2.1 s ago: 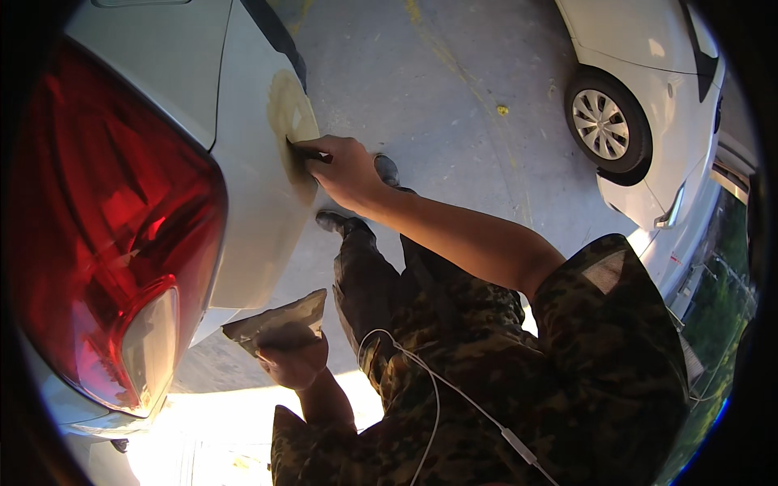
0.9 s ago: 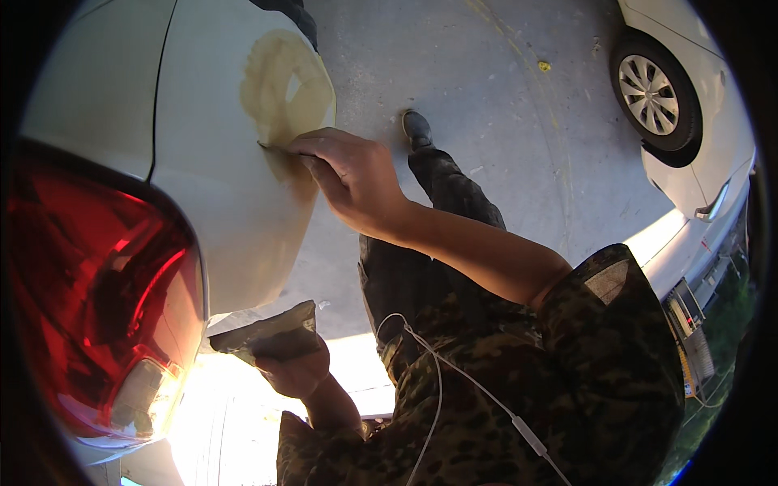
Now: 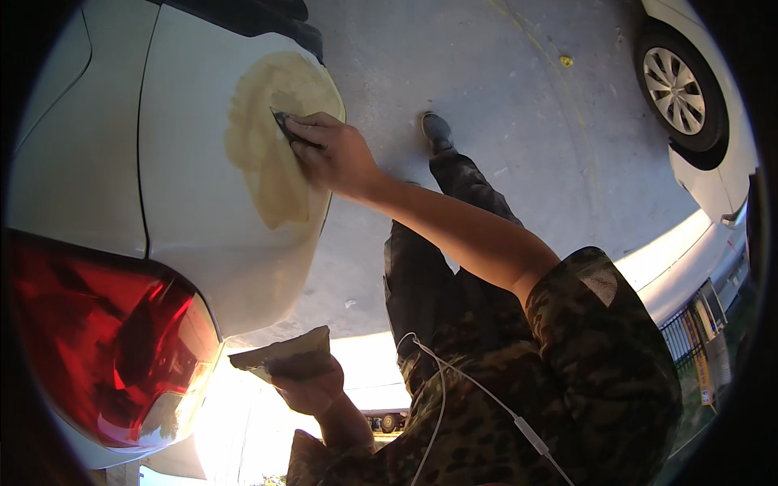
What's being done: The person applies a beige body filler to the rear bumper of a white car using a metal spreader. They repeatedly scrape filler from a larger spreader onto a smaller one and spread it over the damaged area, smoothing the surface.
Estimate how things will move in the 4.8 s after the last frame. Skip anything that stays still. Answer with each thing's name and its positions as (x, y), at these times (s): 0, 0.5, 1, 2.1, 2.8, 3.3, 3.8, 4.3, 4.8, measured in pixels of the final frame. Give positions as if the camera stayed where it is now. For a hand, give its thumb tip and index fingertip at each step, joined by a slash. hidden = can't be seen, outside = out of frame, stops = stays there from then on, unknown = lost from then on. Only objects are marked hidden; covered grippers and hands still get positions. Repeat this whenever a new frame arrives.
small metal spreader: (287, 129) (296, 83) (298, 178) (350, 124) (350, 112) (338, 129) (341, 140) (339, 159) (397, 153)
large metal spreader with filler: (287, 354) (285, 353) (303, 343) (292, 335) (279, 340) (287, 338) (306, 332) (295, 355) (268, 353)
left hand: (302, 344)/(268, 363) (296, 341)/(270, 367) (310, 333)/(282, 357) (302, 327)/(282, 351) (305, 349)/(263, 339) (273, 364)/(270, 337) (270, 354)/(277, 326) (265, 379)/(267, 341) (242, 379)/(239, 346)
right hand: (301, 143)/(288, 122) (305, 89)/(297, 81) (324, 190)/(299, 173) (358, 126)/(350, 124) (354, 109)/(349, 111) (343, 132)/(340, 122) (345, 152)/(343, 142) (349, 179)/(341, 156) (397, 145)/(392, 135)

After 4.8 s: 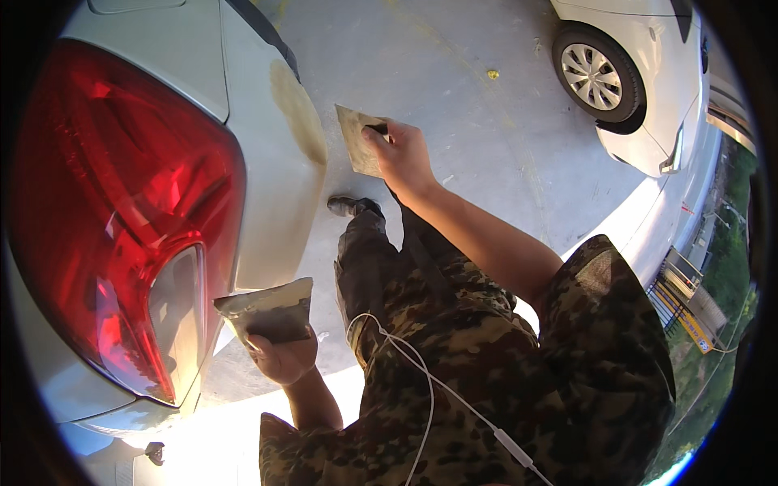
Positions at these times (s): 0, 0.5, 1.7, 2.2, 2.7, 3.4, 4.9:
small metal spreader: (362, 140) (322, 122) (326, 151) (362, 140) (340, 141) (338, 145) (342, 136)
large metal spreader with filler: (269, 312) (266, 332) (304, 297) (256, 312) (252, 303) (260, 302) (290, 275)
left hand: (243, 346)/(241, 306) (251, 367)/(243, 335) (272, 332)/(278, 290) (242, 335)/(242, 307) (239, 325)/(236, 296) (237, 320)/(238, 295) (282, 300)/(283, 262)
right hand: (362, 132)/(357, 129) (326, 120)/(323, 121) (329, 157)/(330, 157) (364, 130)/(359, 128) (339, 127)/(337, 133) (346, 154)/(338, 149) (342, 141)/(337, 138)

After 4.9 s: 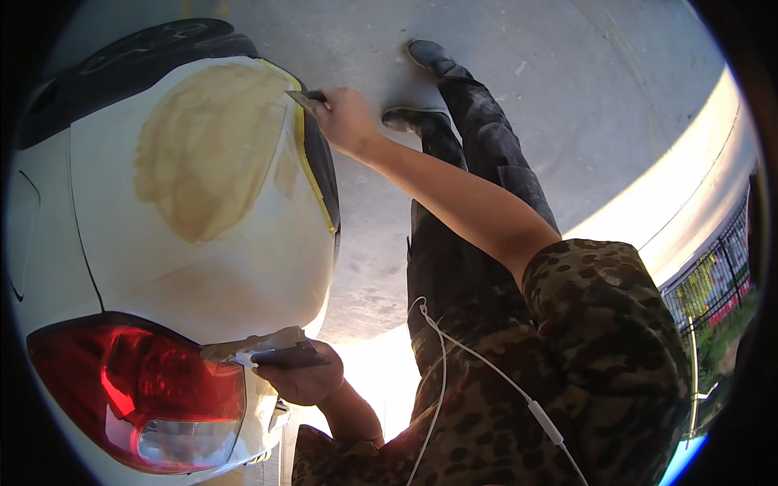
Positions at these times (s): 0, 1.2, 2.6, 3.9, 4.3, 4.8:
small metal spreader: (306, 103) (305, 107) (272, 165) (272, 206) (274, 204) (282, 211)
left hand: (266, 377)/(252, 344) (266, 382)/(251, 341) (253, 372)/(230, 345) (262, 367)/(235, 354) (260, 382)/(247, 356) (253, 375)/(243, 351)
right hand: (306, 112)/(304, 109) (296, 96)/(303, 97) (297, 176)/(284, 165) (297, 216)/(279, 199) (303, 207)/(289, 193) (299, 202)/(291, 189)

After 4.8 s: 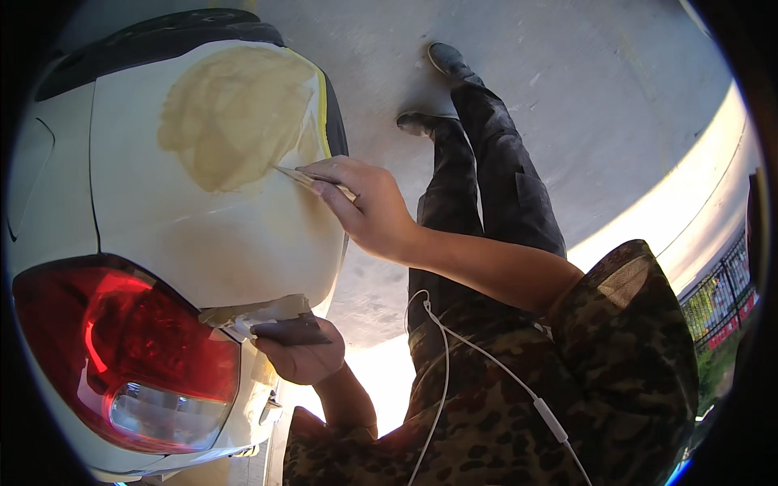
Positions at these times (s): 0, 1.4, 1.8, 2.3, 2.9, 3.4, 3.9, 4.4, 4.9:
small metal spreader: (304, 179) hidden (711, 222) (695, 262) (698, 228) hidden hidden (733, 245) (712, 281)

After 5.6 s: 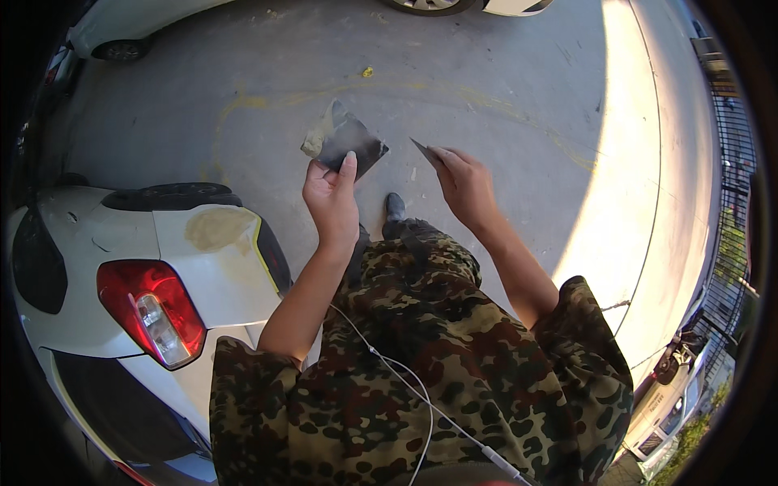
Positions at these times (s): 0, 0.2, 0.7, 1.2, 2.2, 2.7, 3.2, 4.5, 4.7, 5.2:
small metal spreader: (427, 154) (402, 164) (409, 167) (262, 183) (155, 279) (155, 271) (246, 225) (260, 227) (254, 228) (230, 232)
large metal spreader with filler: (344, 142) (354, 145) (290, 194) (202, 258) (167, 288) (168, 284) (172, 302) (214, 315) (218, 320) (214, 311)
left hand: (350, 155)/(344, 149) (356, 164)/(351, 163) (270, 204)/(285, 191) (197, 274)/(200, 255) (163, 305)/(164, 281) (165, 299)/(167, 276) (170, 328)/(163, 310) (200, 332)/(200, 319) (205, 337)/(204, 325) (204, 334)/(200, 315)
right hand: (434, 169)/(427, 157) (411, 172)/(407, 164) (407, 143)/(405, 147) (268, 181)/(262, 175) (176, 283)/(152, 291) (176, 281)/(154, 286) (239, 216)/(240, 215) (254, 222)/(254, 221) (248, 223)/(249, 223) (230, 232)/(231, 230)

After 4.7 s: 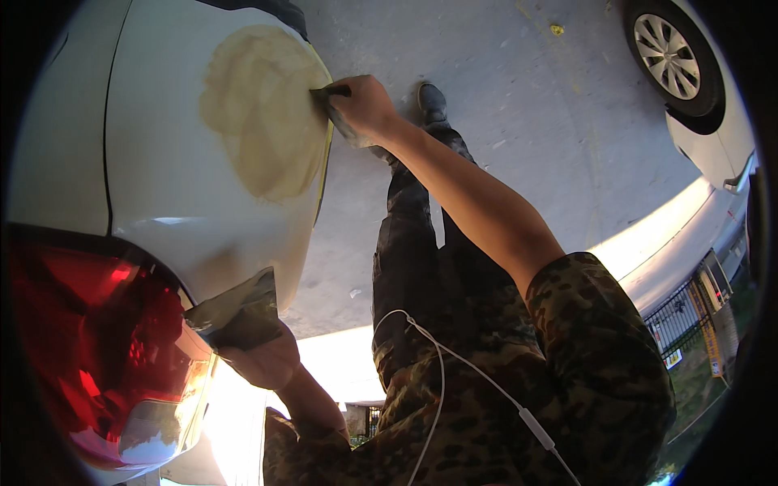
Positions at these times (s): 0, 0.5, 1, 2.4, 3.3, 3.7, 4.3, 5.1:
small metal spreader: (336, 112) (317, 123) (330, 161) (316, 168) (323, 192) (267, 154) (319, 195) (308, 191)
large metal spreader with filler: (236, 312) (252, 325) (248, 332) (259, 340) (280, 331) (291, 337) stops
left hand: (216, 357)/(203, 317) (229, 371)/(214, 327) (223, 377)/(212, 333) (226, 381)/(221, 339) (249, 366)/(250, 330) (263, 377)/(260, 338) stops
right hand: (334, 100)/(328, 92) (324, 128)/(316, 116) (345, 166)/(334, 152) (332, 175)/(321, 159) (327, 217)/(309, 211) (308, 157)/(283, 153) (343, 197)/(324, 195) (331, 187)/(311, 183)

